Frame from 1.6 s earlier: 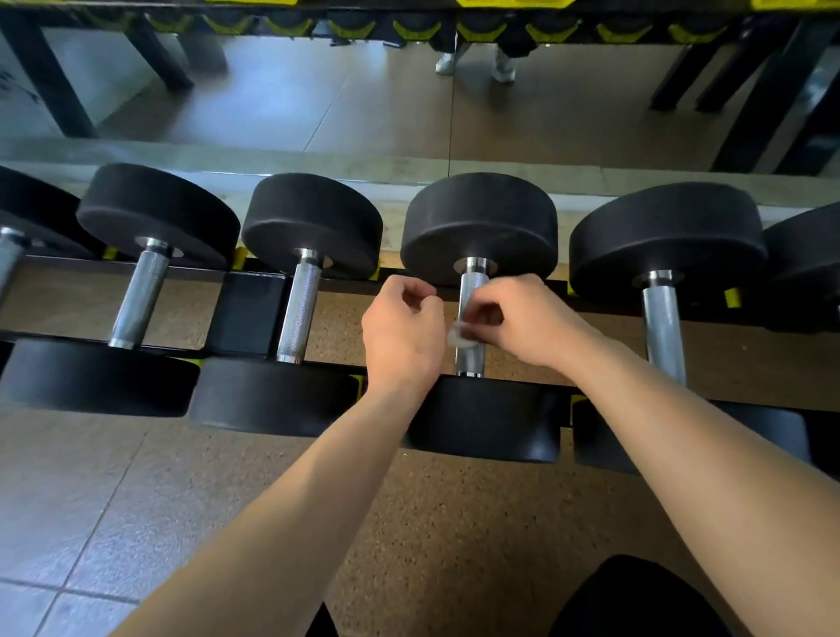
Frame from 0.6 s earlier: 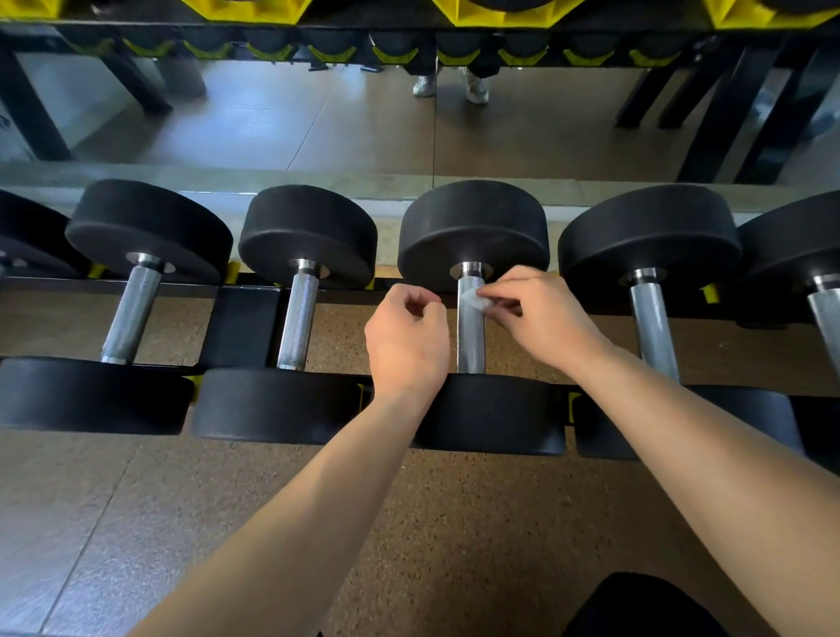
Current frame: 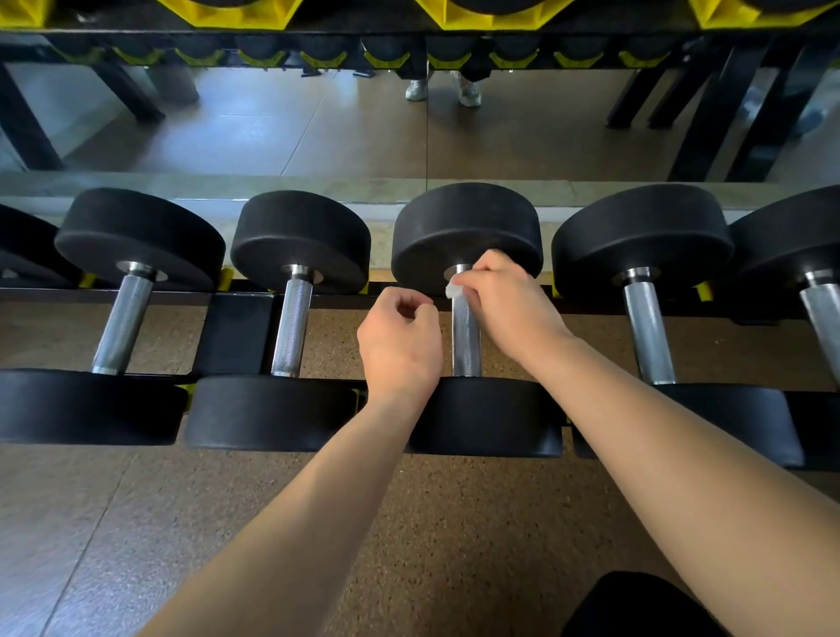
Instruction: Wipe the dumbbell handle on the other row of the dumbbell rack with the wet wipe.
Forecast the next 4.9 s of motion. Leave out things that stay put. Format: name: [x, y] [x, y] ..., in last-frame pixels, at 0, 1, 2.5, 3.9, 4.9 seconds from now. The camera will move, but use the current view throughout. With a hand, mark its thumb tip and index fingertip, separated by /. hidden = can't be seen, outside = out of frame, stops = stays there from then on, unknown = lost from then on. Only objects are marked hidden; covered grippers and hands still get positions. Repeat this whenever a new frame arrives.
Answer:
small white wet wipe: [454, 290] [442, 285] [458, 305] [494, 304] [471, 352]
left hand: [418, 305]/[429, 298] [447, 288]/[441, 276] [460, 302]/[456, 301] [465, 301]/[478, 299] [425, 307]/[442, 304]
right hand: [469, 291]/[454, 275] [524, 318]/[510, 319] [519, 323]/[501, 335] [497, 301]/[492, 288] [463, 345]/[467, 336]

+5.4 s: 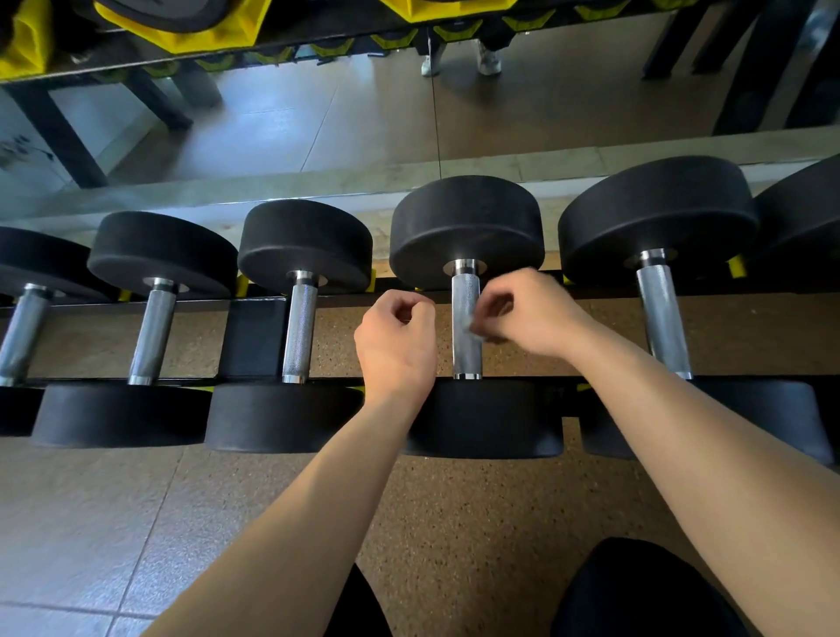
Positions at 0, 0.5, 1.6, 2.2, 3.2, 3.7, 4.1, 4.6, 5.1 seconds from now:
small white wet wipe: [470, 331] [480, 285] [477, 308] [457, 342] [451, 306] [481, 311] [478, 327] [480, 354] [462, 304]
left hand: [420, 308]/[437, 305] [421, 307]/[438, 303] [421, 305]/[440, 303] [420, 304]/[437, 301] [448, 301]/[453, 294] [478, 306]/[472, 306] [476, 322]/[470, 321] [479, 347]/[476, 342] [458, 305]/[456, 303]
right hand: [463, 328]/[471, 323] [479, 289]/[480, 282] [473, 310]/[477, 306] [457, 333]/[455, 325] [467, 305]/[464, 298] [506, 321]/[497, 317] [506, 321]/[498, 323] stops

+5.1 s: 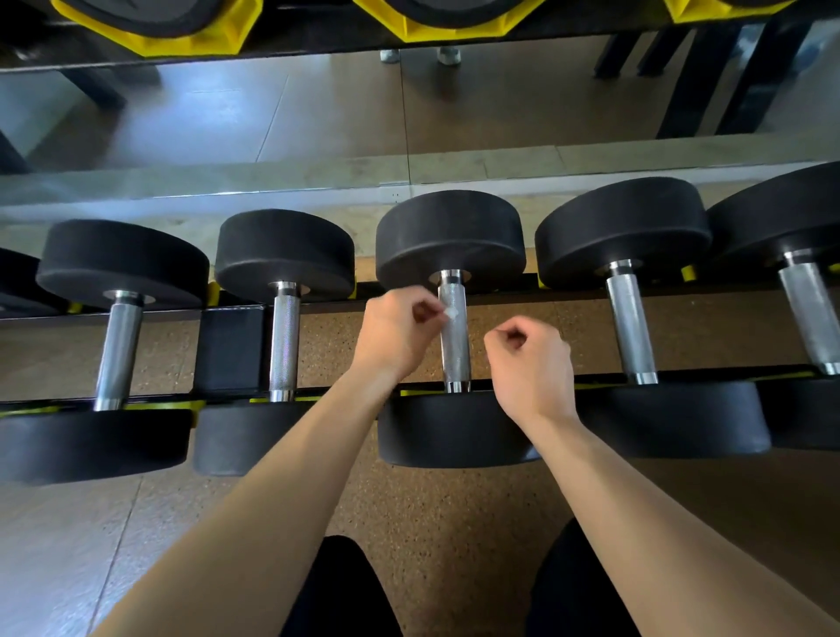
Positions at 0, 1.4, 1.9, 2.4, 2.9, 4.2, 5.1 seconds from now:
small white wet wipe: [450, 314] [322, 357] [246, 339] [271, 309] [271, 308] [274, 381] [288, 346]
left hand: [446, 315]/[444, 313] [315, 353]/[314, 348] [241, 334]/[251, 325] [264, 308]/[271, 300] [266, 309]/[270, 301] [270, 385]/[262, 381] [282, 346]/[283, 344]
right hand: [494, 333]/[486, 340] [458, 319]/[457, 322] [284, 366]/[292, 352] [296, 355]/[299, 349] [289, 352]/[308, 345] [309, 356]/[300, 367] [310, 358]/[299, 369]

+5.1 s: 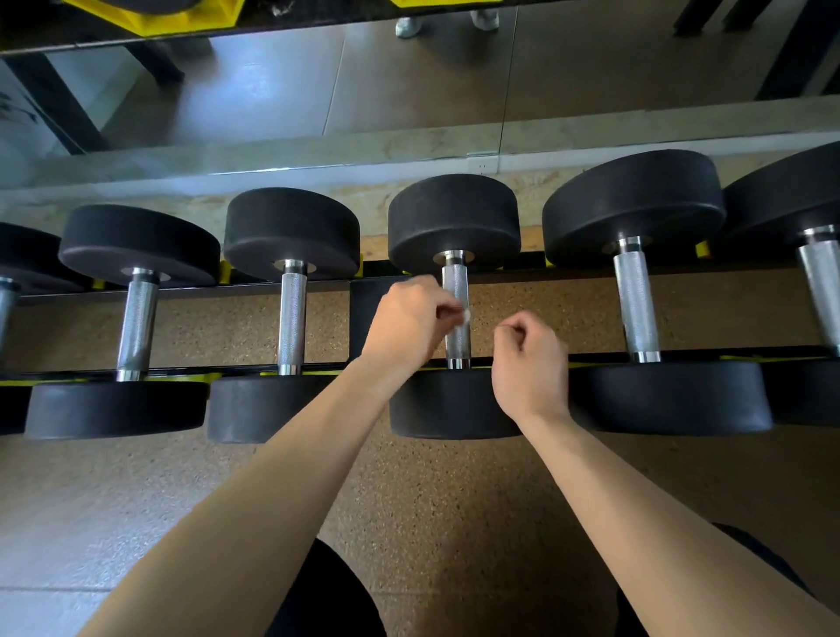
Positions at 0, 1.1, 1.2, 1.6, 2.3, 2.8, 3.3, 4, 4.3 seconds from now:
small white wet wipe: [466, 315] [467, 304] [470, 276] [458, 307] [450, 335] [460, 312] [445, 355] [464, 348] [466, 320]
left hand: [461, 315]/[459, 314] [438, 313]/[448, 304] [413, 315]/[422, 304] [411, 314]/[415, 303] [412, 313]/[418, 304] [412, 314]/[421, 306] [393, 320]/[402, 309] [401, 316]/[409, 310] [404, 317]/[412, 312]
right hand: [503, 326]/[492, 337] [464, 304]/[468, 284] [470, 278]/[478, 260] [455, 303]/[452, 293] [448, 334]/[453, 326] [460, 319]/[464, 315] [445, 354]/[447, 348] [464, 357]/[468, 351] [465, 329]/[470, 326]

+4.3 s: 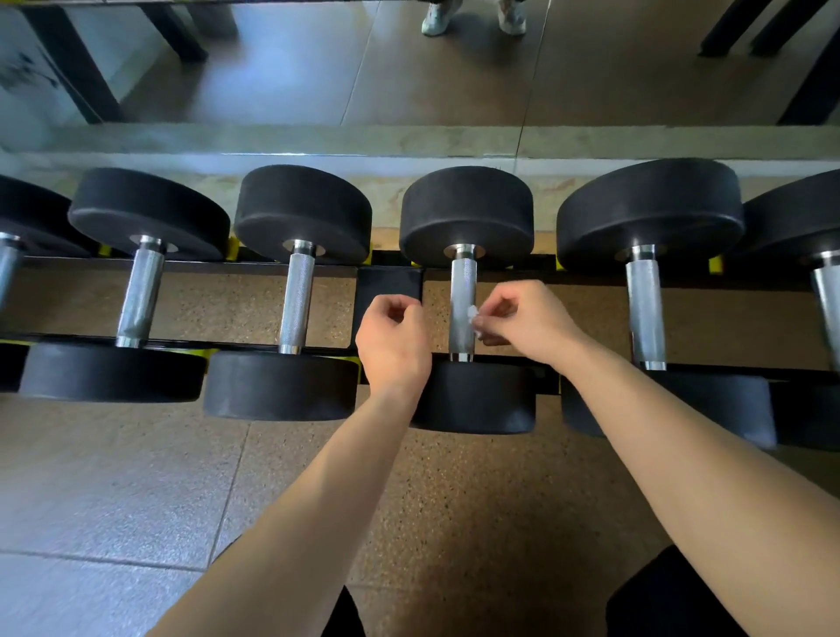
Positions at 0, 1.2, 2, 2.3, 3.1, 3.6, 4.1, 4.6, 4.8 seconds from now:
small white wet wipe: [472, 315] [461, 308] [453, 304] [456, 260] [300, 283] [293, 261] [293, 294] [290, 294] [288, 268]
left hand: [410, 306]/[419, 301] [450, 305]/[451, 290] [455, 307]/[450, 306] [459, 264]/[454, 260] [300, 283]/[294, 278] [288, 261]/[286, 255] [290, 292]/[284, 292] [287, 291]/[284, 294] [289, 265]/[289, 265]
right hand: [470, 324]/[476, 321] [462, 310]/[464, 305] [495, 301]/[491, 300] [489, 302]/[488, 301] [396, 295]/[405, 294] [295, 312]/[292, 310] [302, 314]/[289, 318] stops

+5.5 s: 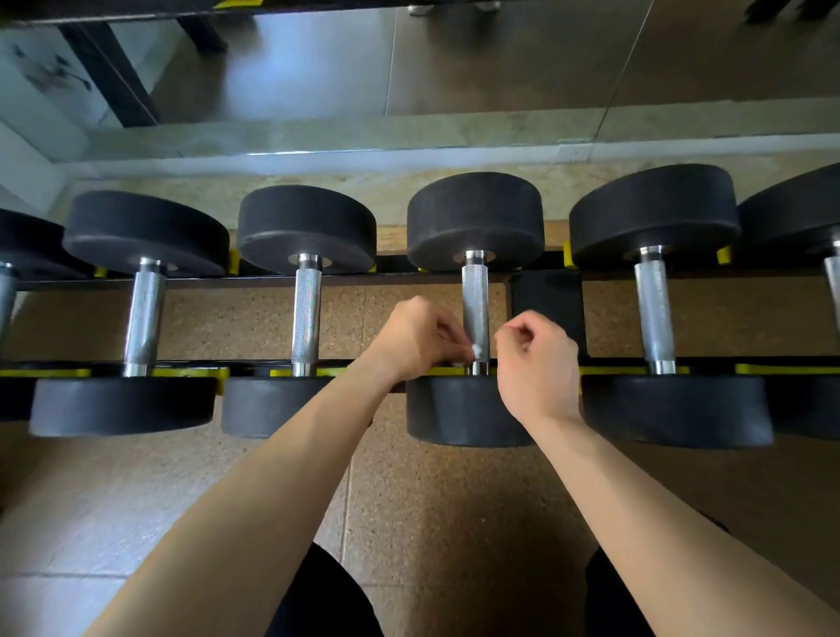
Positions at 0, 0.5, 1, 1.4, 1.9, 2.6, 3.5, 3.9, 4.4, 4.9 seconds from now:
small white wet wipe: [475, 352] [470, 345] [482, 276] [465, 287] [467, 305] [466, 301] [475, 360] [487, 307] [490, 296] [491, 298]
left hand: [468, 354]/[465, 350] [471, 346]/[464, 344] [444, 299]/[447, 300] [434, 302]/[441, 303] stops
right hand: [508, 326]/[497, 338] [500, 325]/[491, 330] [489, 282]/[487, 274] [477, 283]/[472, 285] [479, 302]/[474, 301] [477, 300]/[474, 300] [480, 363]/[485, 356] [491, 321]/[490, 313] [496, 294]/[491, 291] [494, 306]/[490, 289]

